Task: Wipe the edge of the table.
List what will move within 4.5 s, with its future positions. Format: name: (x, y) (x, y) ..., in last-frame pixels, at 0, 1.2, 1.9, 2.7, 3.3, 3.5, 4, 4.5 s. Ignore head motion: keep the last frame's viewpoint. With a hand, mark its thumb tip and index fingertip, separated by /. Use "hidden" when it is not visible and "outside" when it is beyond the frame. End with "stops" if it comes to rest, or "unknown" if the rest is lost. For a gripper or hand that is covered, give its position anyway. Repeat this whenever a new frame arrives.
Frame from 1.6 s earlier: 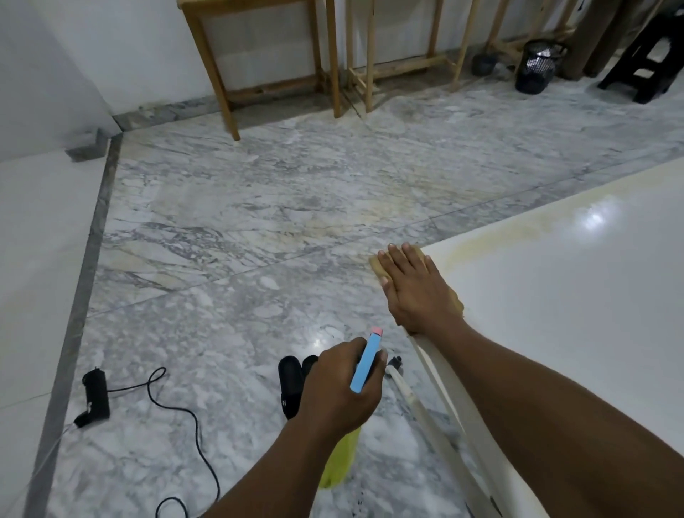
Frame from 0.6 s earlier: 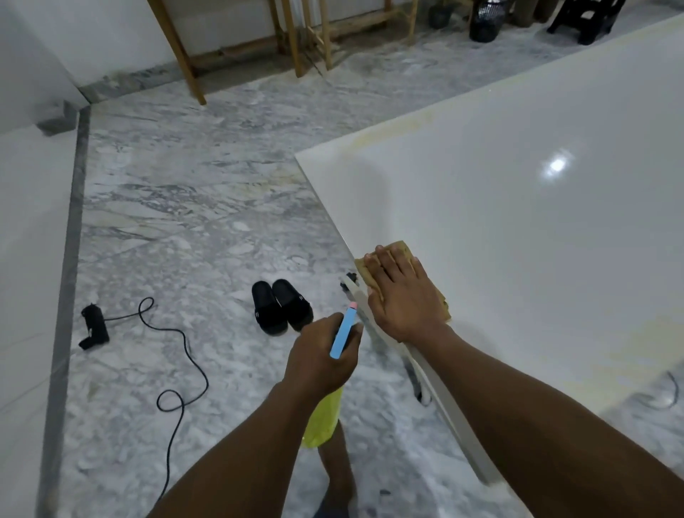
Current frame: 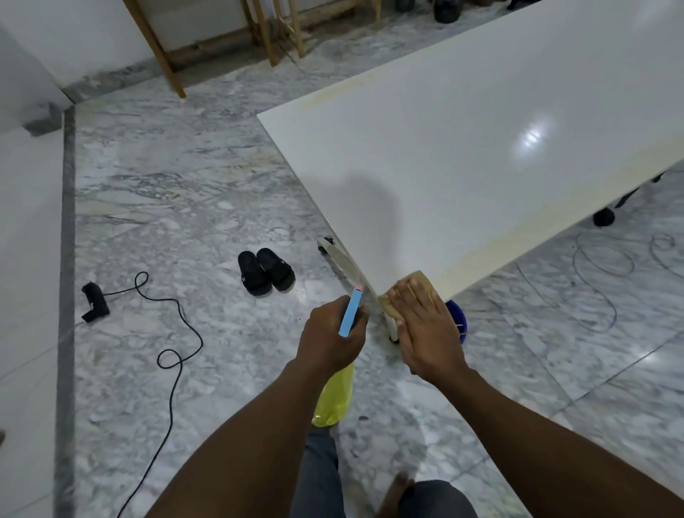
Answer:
yellow spray bottle with blue trigger: (339, 376) (187, 202) (223, 234) (324, 388) (350, 281) (357, 264) (432, 346) (592, 416)
tan folded cloth: (413, 298) (251, 96) (289, 152) (404, 323) (447, 208) (427, 194) (427, 223) (392, 277)
left hand: (365, 305)/(354, 323) (213, 156)/(210, 179) (254, 191)/(241, 204) (364, 316)/(344, 333) (412, 241)/(386, 244) (404, 214)/(384, 227) (400, 274)/(398, 302) (508, 355)/(522, 381)
right hand: (399, 321)/(391, 294) (249, 102)/(254, 91) (284, 174)/(278, 152) (421, 349)/(395, 315) (466, 160)/(431, 192) (434, 152)/(410, 180) (404, 203)/(416, 223) (406, 285)/(394, 289)

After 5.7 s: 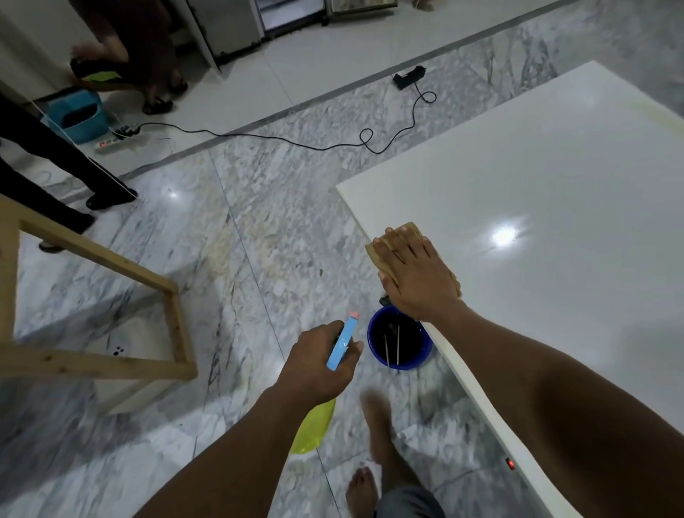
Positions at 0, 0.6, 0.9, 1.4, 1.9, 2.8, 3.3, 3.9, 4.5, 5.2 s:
yellow spray bottle with blue trigger: (322, 407) outside outside outside outside hidden hidden hidden hidden outside
tan folded cloth: (408, 258) (482, 357) (540, 437) outside outside outside outside hidden hidden outside
left hand: (359, 340)/(343, 351) (435, 455)/(422, 468) outside outside outside unknown
right hand: (387, 272)/(382, 241) (455, 374)/(452, 333) (509, 455)/(504, 406) outside outside outside unknown

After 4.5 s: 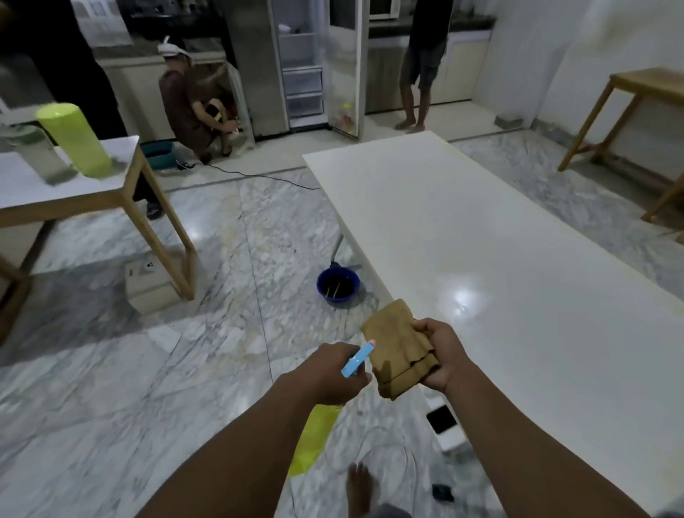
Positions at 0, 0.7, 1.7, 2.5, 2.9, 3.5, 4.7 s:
yellow spray bottle with blue trigger: (325, 419) (285, 230) (256, 177) (267, 188) (267, 212) (295, 257) (361, 495)
tan folded cloth: (399, 348) (323, 195) (299, 146) (310, 163) (325, 186) (351, 226) (466, 400)
left hand: (369, 373)/(356, 373) (311, 206)/(305, 212) (272, 165)/(266, 168) (286, 177)/(280, 179) (288, 201)/(283, 201) (318, 241)/(312, 242) (403, 450)/(390, 449)
right hand: (412, 326)/(391, 332) (330, 180)/(320, 189) (300, 153)/(303, 147) (313, 179)/(305, 163) (329, 205)/(320, 186) (358, 248)/(346, 225) (485, 449)/(460, 402)

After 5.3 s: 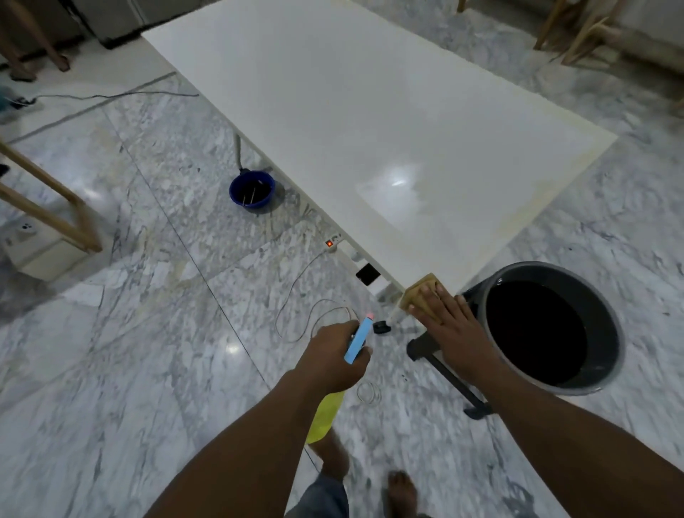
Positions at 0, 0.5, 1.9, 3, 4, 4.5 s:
yellow spray bottle with blue trigger: (333, 396) (393, 386) (380, 173) (515, 113) (483, 150) (393, 200)
tan folded cloth: (422, 295) (518, 328) (471, 157) (583, 145) (533, 198) (455, 268)
left hand: (365, 346)/(353, 349) (452, 340)/(435, 338) (441, 150)/(428, 147) (561, 90)/(551, 91) (537, 129)/(525, 134) (454, 174)/(445, 173)
right hand: (451, 338)/(414, 302) (555, 303)/(506, 298) (502, 133)/(468, 139) (586, 123)/(609, 122) (532, 184)/(554, 180) (457, 255)/(483, 251)

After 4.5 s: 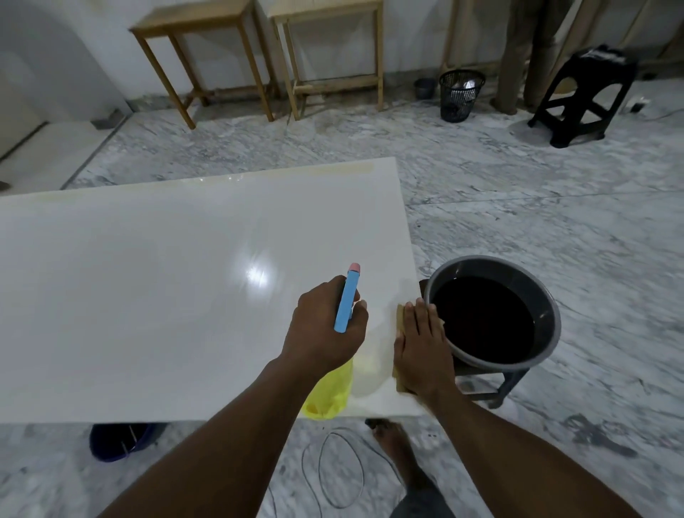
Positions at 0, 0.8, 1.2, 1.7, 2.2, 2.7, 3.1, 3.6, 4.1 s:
yellow spray bottle with blue trigger: (333, 370) (351, 387) (353, 282) (361, 213) (355, 195) (357, 208) (354, 245) (345, 344) (330, 498)
tan folded cloth: (410, 344) (451, 316) (414, 228) (408, 164) (388, 169) (392, 184) (398, 217) (414, 307) (431, 404)
left hand: (362, 298)/(353, 303) (387, 319)/(379, 320) (387, 241)/(378, 244) (381, 173)/(373, 177) (370, 160)/(366, 164) (373, 173)/(369, 175) (372, 206)/(367, 209) (370, 279)/(362, 287) (364, 403)/(353, 412)
right hand: (403, 334)/(413, 309) (478, 283)/(442, 288) (440, 205)/(408, 214) (415, 148)/(410, 156) (387, 162)/(392, 151) (390, 184)/(395, 168) (395, 219)/(401, 199) (411, 311)/(416, 285) (431, 416)/(433, 387)

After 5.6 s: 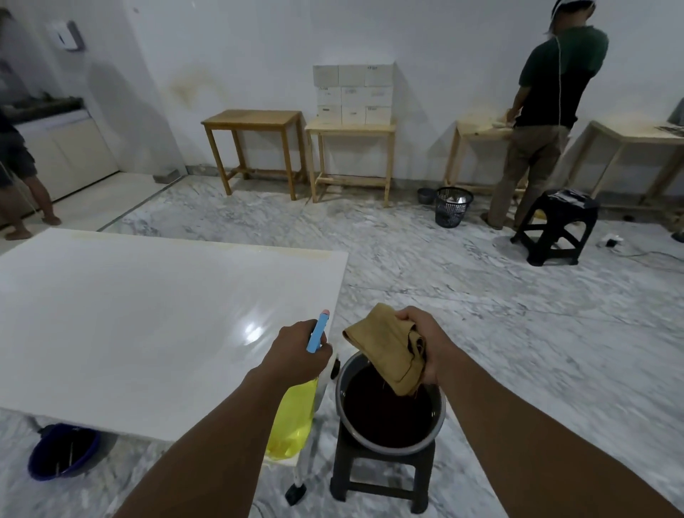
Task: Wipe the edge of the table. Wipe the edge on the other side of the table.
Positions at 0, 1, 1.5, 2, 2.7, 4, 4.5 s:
yellow spray bottle with blue trigger: (298, 399) (453, 292) (414, 258) (368, 206) (300, 186) (145, 188) (100, 205)
tan folded cloth: (388, 347) (521, 253) (468, 216) (400, 176) (300, 160) (129, 186) (89, 196)
left hand: (325, 344)/(319, 347) (460, 259)/(456, 262) (409, 233)/(407, 236) (359, 185)/(360, 184) (286, 170)/(285, 172) (127, 179)/(127, 180) (80, 197)/(80, 199)
right hand: (392, 315)/(377, 333) (522, 231)/(515, 244) (463, 200)/(460, 214) (394, 166)/(397, 173) (293, 150)/(296, 155) (116, 174)/(119, 188) (76, 191)/(80, 193)

